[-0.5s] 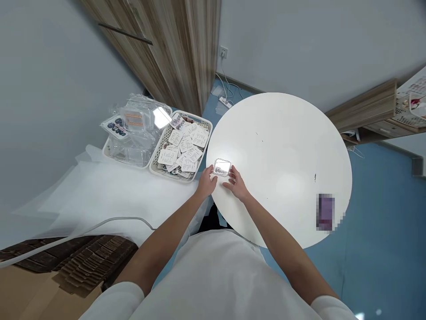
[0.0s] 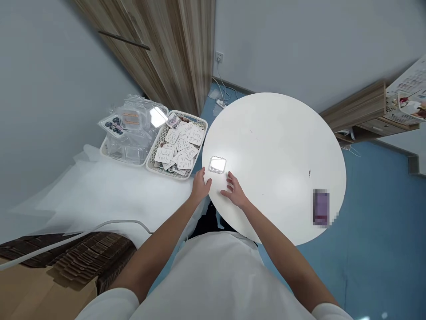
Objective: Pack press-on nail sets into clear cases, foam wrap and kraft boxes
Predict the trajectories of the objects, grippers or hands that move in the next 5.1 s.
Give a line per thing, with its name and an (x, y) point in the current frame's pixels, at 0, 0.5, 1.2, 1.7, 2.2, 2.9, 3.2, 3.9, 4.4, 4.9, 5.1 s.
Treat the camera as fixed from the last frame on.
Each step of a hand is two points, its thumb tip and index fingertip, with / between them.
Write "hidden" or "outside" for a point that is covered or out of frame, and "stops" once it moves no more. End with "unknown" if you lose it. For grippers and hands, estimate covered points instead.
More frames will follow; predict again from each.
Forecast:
white foam wrap sheet: hidden hidden (177, 191) (177, 191) (177, 190) (181, 191) (181, 192) (178, 192) (201, 184) (251, 191) (259, 186)
left hand: (211, 179)/(206, 167) (209, 209)/(202, 198) (164, 234)/(141, 226) (155, 221)/(145, 214) (157, 222)/(147, 213) (163, 215)/(147, 213) (155, 212)/(139, 215) unknown
right hand: (222, 192)/(230, 172) (237, 221)/(236, 201) (185, 223)/(180, 214) (159, 198)/(154, 186) (155, 185)/(152, 177) (160, 188)/(156, 186) (171, 185)/(164, 182) (158, 187)/(153, 185) (203, 179)/(197, 174) (290, 200)/(285, 191) (291, 204)/(290, 195)

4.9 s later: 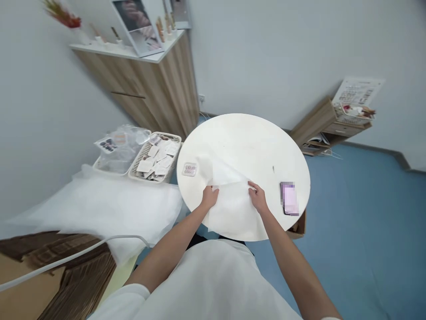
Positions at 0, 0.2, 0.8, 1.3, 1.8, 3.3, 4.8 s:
clear case of pink press-on nails: (190, 169) (190, 169) (190, 169) (190, 169) (190, 169) (192, 170) (234, 204)
white foam wrap sheet: (230, 196) (239, 191) (237, 189) (238, 188) (237, 188) (241, 185) (243, 189)
left hand: (217, 190)/(215, 182) (228, 192)/(225, 181) (223, 191)/(218, 179) (221, 193)/(223, 185) (220, 194)/(222, 184) (189, 177)/(193, 164) (233, 212)/(235, 198)
right hand: (250, 189)/(247, 183) (258, 196)/(257, 189) (248, 191)/(245, 182) (248, 206)/(247, 196) (246, 211)/(245, 199) (225, 188)/(224, 166) (239, 236)/(238, 218)

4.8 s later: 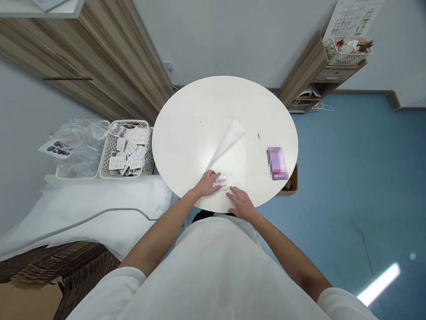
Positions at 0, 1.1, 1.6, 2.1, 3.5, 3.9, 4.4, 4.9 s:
white foam wrap sheet: (228, 164) (228, 165) (230, 161) (231, 159) (225, 178) (222, 173) (224, 172) (224, 171)
left hand: (221, 190)/(221, 175) (209, 193)/(223, 179) (214, 183)/(223, 178) (217, 188)/(222, 179) (211, 194)/(216, 186) (209, 179)/(209, 171) (208, 178)/(211, 174) (215, 189)/(221, 175)
right hand: (230, 210)/(227, 194) (229, 211)/(227, 206) (230, 189)/(229, 190) (231, 182)/(231, 185) (223, 194)/(221, 189) (226, 178)/(223, 175) (227, 178)/(224, 179) (225, 193)/(223, 178)

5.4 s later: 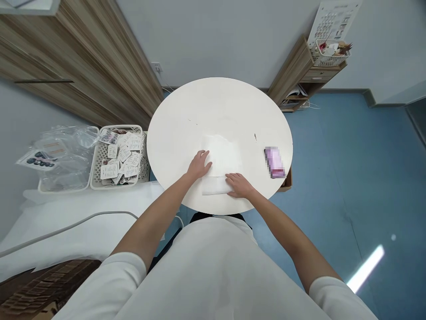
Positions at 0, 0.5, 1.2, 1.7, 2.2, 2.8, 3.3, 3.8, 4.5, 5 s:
left hand: (212, 166)/(211, 154) (213, 188)/(217, 181) (204, 172)/(203, 166) (222, 191)/(227, 178) (222, 192)/(226, 178) (224, 193)/(227, 180) (215, 188)/(200, 181) (216, 178)/(212, 173) (229, 189)/(231, 181) (219, 184)/(223, 177)
right hand: (229, 193)/(226, 183) (229, 191)/(226, 180) (235, 169)/(233, 165) (235, 181)/(245, 169) (233, 171)/(233, 171) (228, 175)/(225, 170) (225, 181)/(221, 169) (225, 180)/(221, 169) (224, 171)/(222, 169) (226, 175)/(222, 173)

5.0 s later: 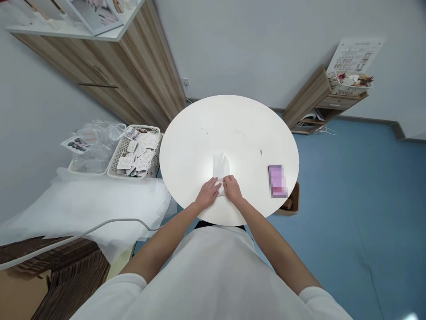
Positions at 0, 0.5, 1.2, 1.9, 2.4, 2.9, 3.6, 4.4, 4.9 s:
white foam wrap sheet: (220, 177) (222, 178) (219, 200) (222, 186) (221, 186) (220, 185) (220, 185) (175, 160) (174, 158)
left hand: (218, 192)/(222, 186) (219, 201)/(223, 186) (209, 211)/(219, 205) (215, 190)/(213, 187) (213, 186)/(212, 184) (214, 191)/(216, 183) (212, 190)/(212, 182) (164, 164)/(165, 158) (164, 161)/(165, 155)
right hand: (226, 185)/(222, 183) (225, 197)/(221, 186) (227, 212)/(218, 203) (224, 189)/(225, 187) (228, 190)/(231, 184) (227, 196)/(226, 185) (227, 192)/(226, 182) (181, 165)/(178, 158) (178, 163)/(176, 155)

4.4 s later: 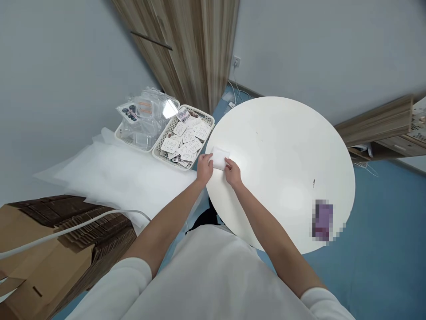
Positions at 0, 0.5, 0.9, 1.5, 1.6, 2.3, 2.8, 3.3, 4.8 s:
left hand: (211, 161)/(212, 154) (211, 158)/(213, 151) (212, 161)/(214, 153) (213, 159)/(213, 151) (214, 160)/(213, 150) (223, 203)/(224, 196) (202, 250)/(198, 233) (72, 314)/(70, 293) (59, 309)/(48, 289)
right hand: (227, 169)/(225, 159) (224, 165)/(223, 154) (224, 167)/(224, 155) (225, 165)/(226, 155) (226, 166)/(227, 155) (256, 213)/(254, 206) (228, 225)/(225, 218) (137, 269)/(132, 258) (69, 252)/(66, 253)

